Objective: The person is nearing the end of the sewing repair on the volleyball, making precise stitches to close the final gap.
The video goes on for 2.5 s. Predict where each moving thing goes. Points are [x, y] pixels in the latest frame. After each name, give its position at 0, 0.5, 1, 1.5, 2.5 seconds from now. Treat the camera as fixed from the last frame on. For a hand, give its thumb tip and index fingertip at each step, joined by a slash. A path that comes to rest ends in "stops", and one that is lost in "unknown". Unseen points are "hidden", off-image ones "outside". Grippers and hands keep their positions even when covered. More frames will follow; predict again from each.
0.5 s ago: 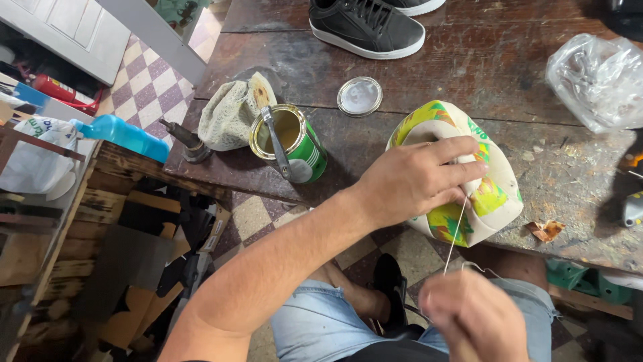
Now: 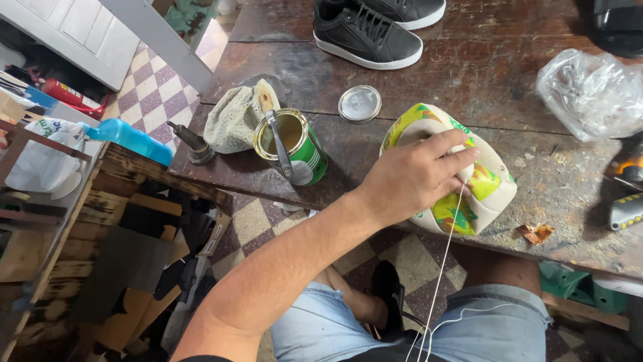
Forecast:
white, yellow and green volleyball: [450, 171] [447, 163] [430, 165] [427, 160] [422, 166]
white sewing thread: [433, 249] [426, 256] [426, 203] [428, 181] [409, 198]
left hand: [459, 183]/[475, 150] [445, 174]/[458, 141] [439, 165]/[443, 143] [426, 154]/[432, 145] [428, 145]/[421, 149]

